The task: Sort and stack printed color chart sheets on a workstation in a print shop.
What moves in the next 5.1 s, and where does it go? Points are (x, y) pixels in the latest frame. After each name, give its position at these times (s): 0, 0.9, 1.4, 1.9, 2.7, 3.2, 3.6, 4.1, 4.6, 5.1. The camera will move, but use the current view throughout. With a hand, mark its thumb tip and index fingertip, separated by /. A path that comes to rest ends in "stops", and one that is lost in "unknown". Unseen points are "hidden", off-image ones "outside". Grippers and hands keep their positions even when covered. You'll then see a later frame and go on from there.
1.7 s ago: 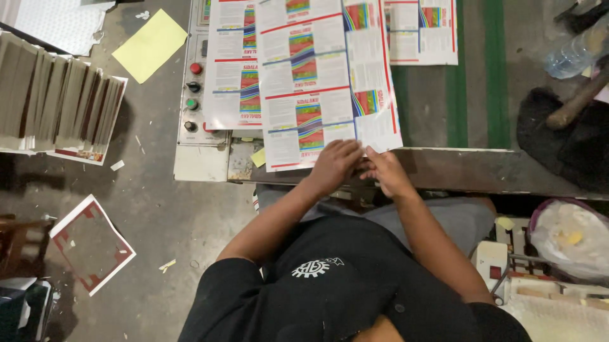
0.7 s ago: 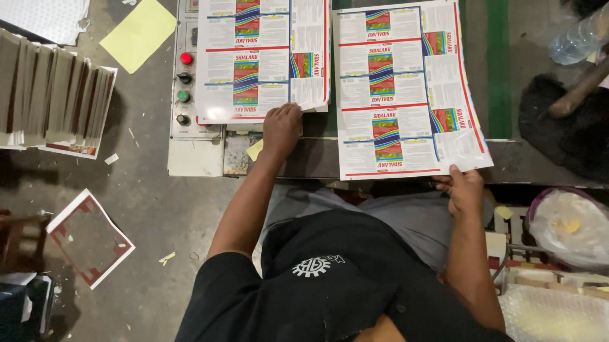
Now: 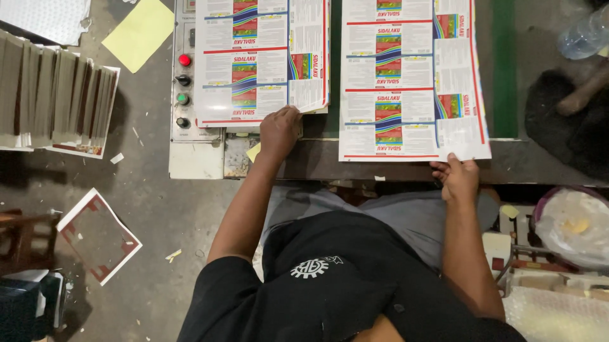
printed label sheet: (411, 63) outside outside hidden hidden hidden hidden hidden hidden hidden
printed label sheet: (264, 46) outside outside (330, 39) outside outside outside hidden hidden hidden
printed label sheet: hidden hidden hidden hidden (275, 34) (275, 34) outside (421, 3) outside outside
printed label sheet: hidden hidden hidden hidden hidden hidden hidden (283, 26) (291, 22) (314, 24)
left hand: (300, 115)/(295, 116) (290, 106)/(286, 92) (301, 95)/(293, 95) (345, 109)/(345, 91) (312, 117)/(296, 96) (305, 106)/(292, 90) (332, 78)/(332, 64) (308, 124)/(298, 99) (297, 118)/(300, 108) (330, 108)/(333, 95)
right hand: (450, 153)/(448, 149) outside (393, 91)/(392, 82) (351, 98)/(332, 100) (462, 23)/(461, 20) outside (372, 79)/(362, 75) (463, 74)/(461, 68) (457, 13)/(455, 8) (371, 101)/(365, 92)

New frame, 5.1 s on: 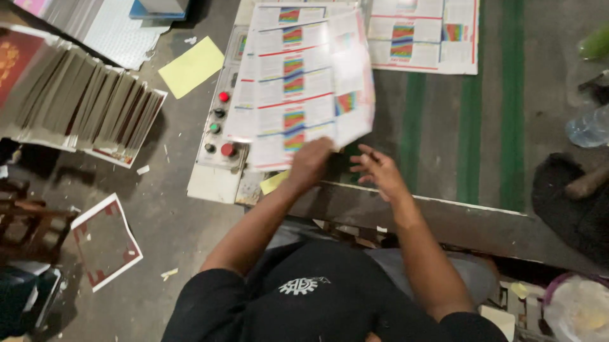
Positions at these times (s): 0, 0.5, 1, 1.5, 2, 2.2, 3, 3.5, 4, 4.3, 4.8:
printed label sheet: (309, 84) (419, 95) (427, 81) (462, 74) (462, 74) hidden hidden hidden hidden hidden hidden
printed label sheet: hidden (298, 79) (301, 80) (315, 80) (399, 118) (431, 122) (423, 75) (423, 75) (423, 75) hidden hidden
printed label sheet: hidden hidden hidden hidden (297, 82) (297, 82) (304, 77) (349, 138) (419, 151) (415, 138) (415, 109)
printed label sheet: hidden hidden hidden hidden hidden hidden hidden (292, 92) (292, 92) (292, 92) (290, 112)
left hand: (326, 155)/(330, 144) (317, 156)/(305, 132) (300, 149)/(300, 144) (319, 155)/(321, 146) (326, 159)/(327, 149) (315, 164)/(307, 138) (309, 147)/(306, 148) (369, 207)/(369, 195) (312, 154)/(298, 129) (305, 146)/(302, 135) (302, 140)/(297, 145)
right hand: (366, 155)/(363, 147) (449, 164)/(448, 158) (442, 136)/(442, 132) (397, 154)/(397, 146) (437, 190)/(439, 181) (465, 202)/(466, 195) (445, 157)/(443, 155) (395, 190)/(390, 185) (466, 219)/(469, 211) (456, 210)/(457, 204) (449, 175)/(448, 173)

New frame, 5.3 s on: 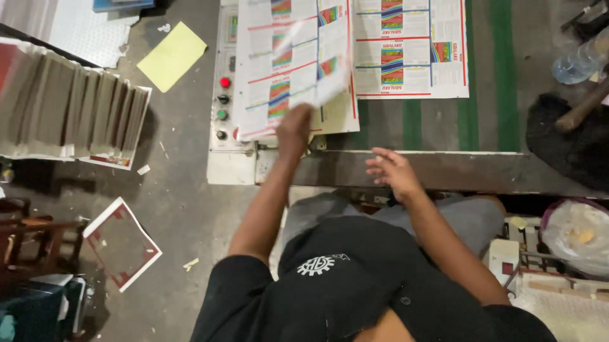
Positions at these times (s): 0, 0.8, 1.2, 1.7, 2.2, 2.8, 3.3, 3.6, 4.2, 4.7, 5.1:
printed label sheet: (293, 49) (408, 86) (403, 79) (410, 45) (410, 45) hidden hidden hidden hidden hidden hidden
printed label sheet: hidden (284, 61) (283, 65) (287, 65) (347, 90) (407, 101) (399, 75) (416, 56) (416, 56) hidden hidden
printed label sheet: hidden hidden hidden hidden (248, 58) (279, 71) (280, 69) (283, 63) (357, 92) (413, 108) (408, 96)
printed label sheet: hidden hidden hidden hidden hidden hidden hidden hidden (256, 62) (282, 71) (290, 75)
left hand: (308, 115)/(308, 108) (311, 136)/(300, 111) (288, 122)/(288, 120) (293, 130)/(294, 122) (336, 140)/(335, 130) (291, 121)/(291, 118) (287, 125)/(290, 123) (293, 121)/(294, 110) (324, 142)/(325, 129) (299, 126)/(300, 118) (303, 128)/(303, 126)
right hand: (377, 160)/(374, 151) (446, 173)/(445, 167) (431, 153)/(430, 147) (418, 125)/(418, 122) (396, 160)/(394, 153) (446, 185)/(446, 181) (433, 146)/(430, 142) (407, 155)/(406, 148) (410, 165)/(408, 160) (454, 190)/(452, 184) (442, 171)/(441, 165)

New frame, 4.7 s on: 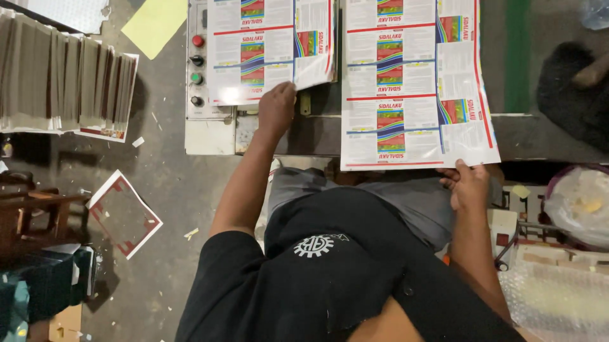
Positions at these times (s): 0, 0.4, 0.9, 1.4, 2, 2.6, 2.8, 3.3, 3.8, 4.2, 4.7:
printed label sheet: (415, 72) (410, 58) outside outside hidden hidden hidden hidden hidden hidden hidden
printed label sheet: (271, 34) (277, 38) (285, 40) (339, 68) (424, 80) (421, 61) (448, 34) (448, 34) hidden hidden hidden
printed label sheet: hidden hidden (200, 20) (200, 20) (275, 35) (296, 39) (326, 34) (365, 70) (426, 76) (429, 81) (415, 50)
printed label sheet: hidden hidden hidden hidden hidden hidden hidden (280, 18) (280, 18) (290, 30) (283, 30)
left hand: (293, 95)/(294, 87) (297, 98)/(296, 96) (324, 124)/(331, 110) (309, 102)/(314, 92) (284, 94)/(284, 87) (293, 98)/(292, 97) (306, 112)/(306, 103) (358, 153)/(361, 139) (307, 100)/(285, 69) (285, 84)/(285, 85) (285, 89)/(282, 89)
right hand: (459, 160)/(457, 154) (447, 141)/(446, 134) (411, 134)/(410, 124) (413, 137)/(408, 131) (465, 171)/(463, 164) (448, 138)/(446, 131) (447, 140)/(452, 131) (393, 146)/(388, 142) (461, 161)/(460, 153) (462, 170)/(458, 164) (441, 124)/(438, 118)

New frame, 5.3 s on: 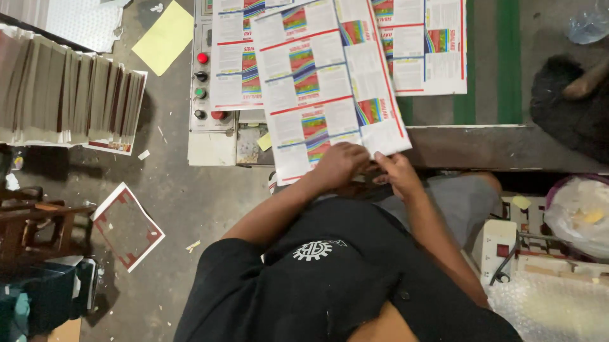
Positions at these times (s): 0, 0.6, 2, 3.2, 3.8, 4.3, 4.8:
printed label sheet: (325, 84) (402, 99) (424, 34) hidden hidden hidden hidden
printed label sheet: (236, 46) (236, 46) (314, 76) (414, 88) (420, 40) (420, 40) hidden
printed label sheet: hidden hidden (236, 65) (283, 50) (292, 58) (343, 71) (411, 86)
left hand: (362, 165)/(366, 155) (301, 116)/(293, 95) (353, 151)/(358, 142) (292, 96)/(289, 96) (309, 118)/(311, 108) (355, 146)/(354, 131) (305, 117)/(293, 91)
right hand: (379, 155)/(375, 151) (446, 174)/(445, 168) (375, 157)/(369, 150) (453, 172)/(451, 167) (432, 143)/(438, 135) (398, 150)/(394, 146) (454, 172)/(452, 166)

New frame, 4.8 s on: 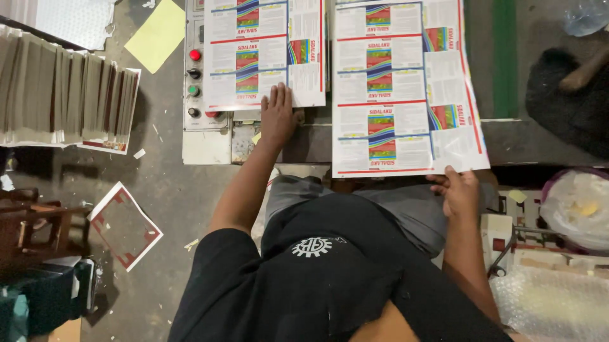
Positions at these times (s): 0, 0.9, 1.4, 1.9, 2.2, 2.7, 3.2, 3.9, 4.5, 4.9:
printed label sheet: (404, 81) (400, 40) outside outside outside outside hidden hidden hidden hidden
printed label sheet: (265, 38) (271, 46) (305, 95) (349, 93) (363, 98) (343, 92) (362, 26) outside outside hidden
printed label sheet: hidden hidden (232, 13) (232, 13) (232, 13) (233, 29) (241, 22) (268, 28) (366, 64) (386, 64)
left hand: (299, 114)/(286, 87) (300, 108)/(299, 102) (366, 164)/(368, 150) (292, 101)/(267, 75) (282, 103)/(268, 83) (274, 96)/(271, 102) (271, 89)/(269, 89) (301, 106)/(302, 95) (296, 98)/(295, 90) (276, 100)/(269, 87)
right hand: (449, 166)/(448, 160) (439, 122)/(438, 116) (383, 153)/(379, 149) (434, 156)/(431, 151) (446, 167)/(444, 163) (432, 168)/(431, 161) (434, 104)/(433, 99) (365, 120)/(364, 111) (422, 140)/(420, 133) (433, 141)/(433, 133)

